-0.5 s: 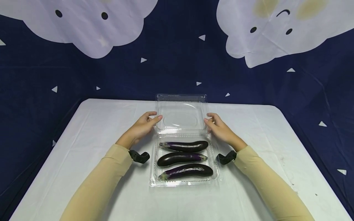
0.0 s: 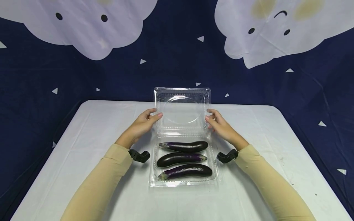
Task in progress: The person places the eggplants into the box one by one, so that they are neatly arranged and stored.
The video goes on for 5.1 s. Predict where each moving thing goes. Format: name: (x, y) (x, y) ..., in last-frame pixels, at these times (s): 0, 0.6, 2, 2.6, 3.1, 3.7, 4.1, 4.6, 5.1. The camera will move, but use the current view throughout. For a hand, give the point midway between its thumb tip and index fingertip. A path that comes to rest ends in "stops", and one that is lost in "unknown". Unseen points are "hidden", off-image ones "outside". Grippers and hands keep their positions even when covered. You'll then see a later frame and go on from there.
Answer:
clear plastic clamshell box lid: (182, 109) (183, 107) (186, 114) (186, 129) (186, 136) (185, 144) (185, 152) (184, 154) (184, 155)
left hand: (160, 111) (161, 107) (152, 108) (153, 121) (160, 135) (161, 145) (162, 153) (161, 160) (156, 163)
right hand: (207, 114) (207, 111) (222, 112) (225, 124) (220, 133) (215, 147) (212, 155) (210, 161) (216, 163)

